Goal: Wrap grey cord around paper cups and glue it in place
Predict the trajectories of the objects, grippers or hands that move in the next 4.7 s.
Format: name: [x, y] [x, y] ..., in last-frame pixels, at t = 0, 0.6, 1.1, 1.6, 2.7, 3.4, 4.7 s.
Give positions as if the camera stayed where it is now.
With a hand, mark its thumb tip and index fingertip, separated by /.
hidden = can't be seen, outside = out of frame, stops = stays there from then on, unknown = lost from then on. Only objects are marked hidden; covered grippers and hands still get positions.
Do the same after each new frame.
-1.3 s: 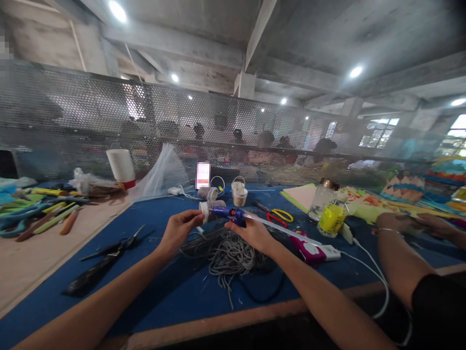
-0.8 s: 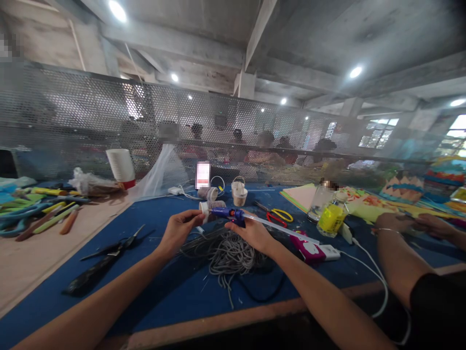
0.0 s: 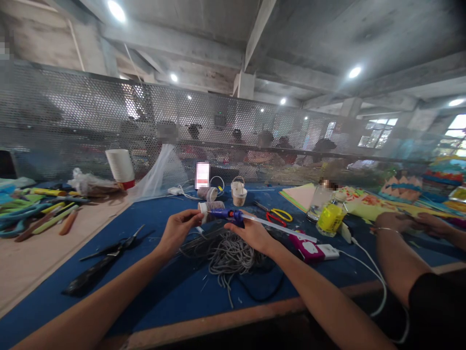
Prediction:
blue hot glue gun: [232, 216] [230, 218] [230, 218] [231, 214] [232, 212] [232, 213] [278, 194]
right hand: [228, 226]/[231, 221] [227, 228]/[230, 222] [227, 228]/[231, 223] [228, 225]/[231, 220] [229, 224]/[233, 218] [229, 223]/[233, 218] [275, 199]/[274, 197]

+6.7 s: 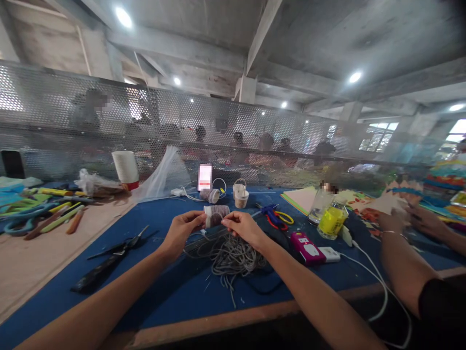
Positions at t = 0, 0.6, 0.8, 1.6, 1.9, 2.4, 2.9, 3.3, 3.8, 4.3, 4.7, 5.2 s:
cord-wrapped paper cup: [216, 216] [226, 231] [226, 231] [227, 233] stops
left hand: [207, 217]/[209, 215] [215, 224]/[216, 227] [215, 226]/[217, 228] [217, 229]/[218, 232] stops
right hand: [223, 221]/[223, 223] [230, 212]/[231, 214] [230, 211]/[230, 213] [229, 211]/[230, 213] [230, 211]/[230, 214] [230, 212]/[230, 214] [230, 212]/[231, 214] [230, 213]/[231, 215] [229, 216]/[230, 218] [228, 219]/[229, 221] stops

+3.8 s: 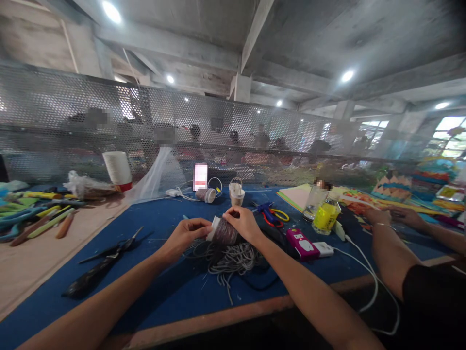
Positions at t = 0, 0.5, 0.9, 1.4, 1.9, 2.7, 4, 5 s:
cord-wrapped paper cup: [223, 231] [222, 233] [222, 234] [222, 234] [222, 235] [222, 234] [218, 223] [212, 218]
blue hot glue gun: [264, 209] [264, 209] [264, 209] [264, 209] [264, 209] [264, 209] [265, 208] [254, 192]
left hand: [212, 229]/[215, 230] [212, 230]/[215, 231] [211, 230]/[215, 231] [212, 230]/[215, 230] [212, 230]/[215, 230] [211, 229]/[214, 230] [206, 222]/[209, 221] [201, 217]/[202, 216]
right hand: [225, 215]/[226, 217] [223, 218]/[224, 220] [223, 218]/[224, 220] [223, 219]/[223, 222] [223, 220]/[223, 223] [223, 221]/[222, 224] [263, 213]/[272, 206] [253, 194]/[254, 194]

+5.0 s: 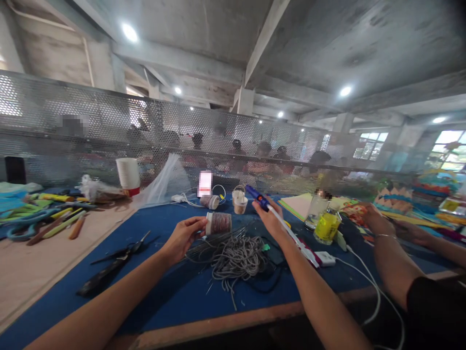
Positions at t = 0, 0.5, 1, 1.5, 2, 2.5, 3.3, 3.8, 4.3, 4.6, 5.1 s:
blue hot glue gun: [259, 199] [231, 228] [231, 228] [232, 225] [234, 222] [233, 223] [234, 220] stops
right hand: [257, 202]/[258, 201] [235, 233]/[230, 225] [237, 233]/[230, 225] [236, 230]/[233, 224] [235, 227]/[235, 224] stops

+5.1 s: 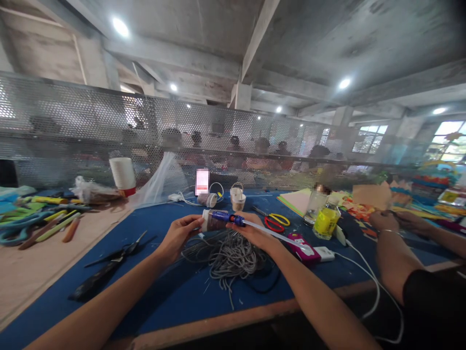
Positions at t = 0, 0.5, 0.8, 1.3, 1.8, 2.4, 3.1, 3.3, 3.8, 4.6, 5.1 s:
cord-wrapped paper cup: [215, 222] [215, 221] [215, 221] [214, 221] [217, 221] [218, 221] [220, 228] [223, 232] [223, 237] [217, 226] [212, 217]
blue hot glue gun: [232, 218] [232, 217] [234, 215] [231, 219] [237, 210] [236, 208] [245, 203] [244, 203] [237, 206] stops
left hand: [204, 220]/[206, 220] [205, 221]/[206, 220] [205, 221]/[207, 220] [204, 220]/[206, 219] [206, 223]/[208, 221] [207, 224]/[208, 220] [207, 225]/[209, 227] [209, 229]/[211, 232] [211, 230]/[212, 233] [207, 224]/[208, 224] [202, 219]/[203, 218]
right hand: [231, 226]/[234, 226] [231, 225]/[234, 225] [232, 223]/[235, 223] [231, 227]/[233, 227] [234, 218]/[235, 217] [229, 220]/[235, 221] [236, 211]/[233, 212] [238, 210]/[232, 212] [229, 224]/[228, 218] [228, 224]/[227, 218] [232, 216]/[231, 218]

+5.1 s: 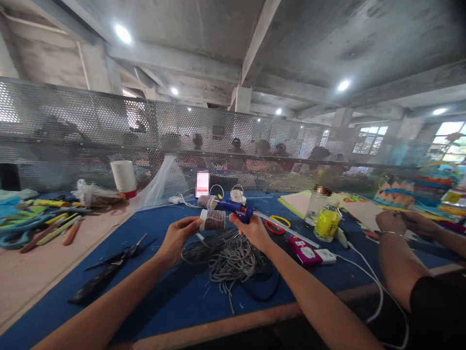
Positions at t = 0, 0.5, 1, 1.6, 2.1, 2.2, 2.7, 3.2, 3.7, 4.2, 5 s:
blue hot glue gun: [239, 209] [231, 220] [230, 221] [230, 222] [230, 222] [230, 222] [230, 221] stops
right hand: [233, 219]/[231, 220] [226, 231]/[226, 230] [226, 231]/[228, 230] [226, 230]/[231, 229] [226, 230]/[231, 229] [226, 230]/[231, 229] [227, 229]/[231, 229] [228, 228]/[231, 227] [228, 227]/[231, 224] stops

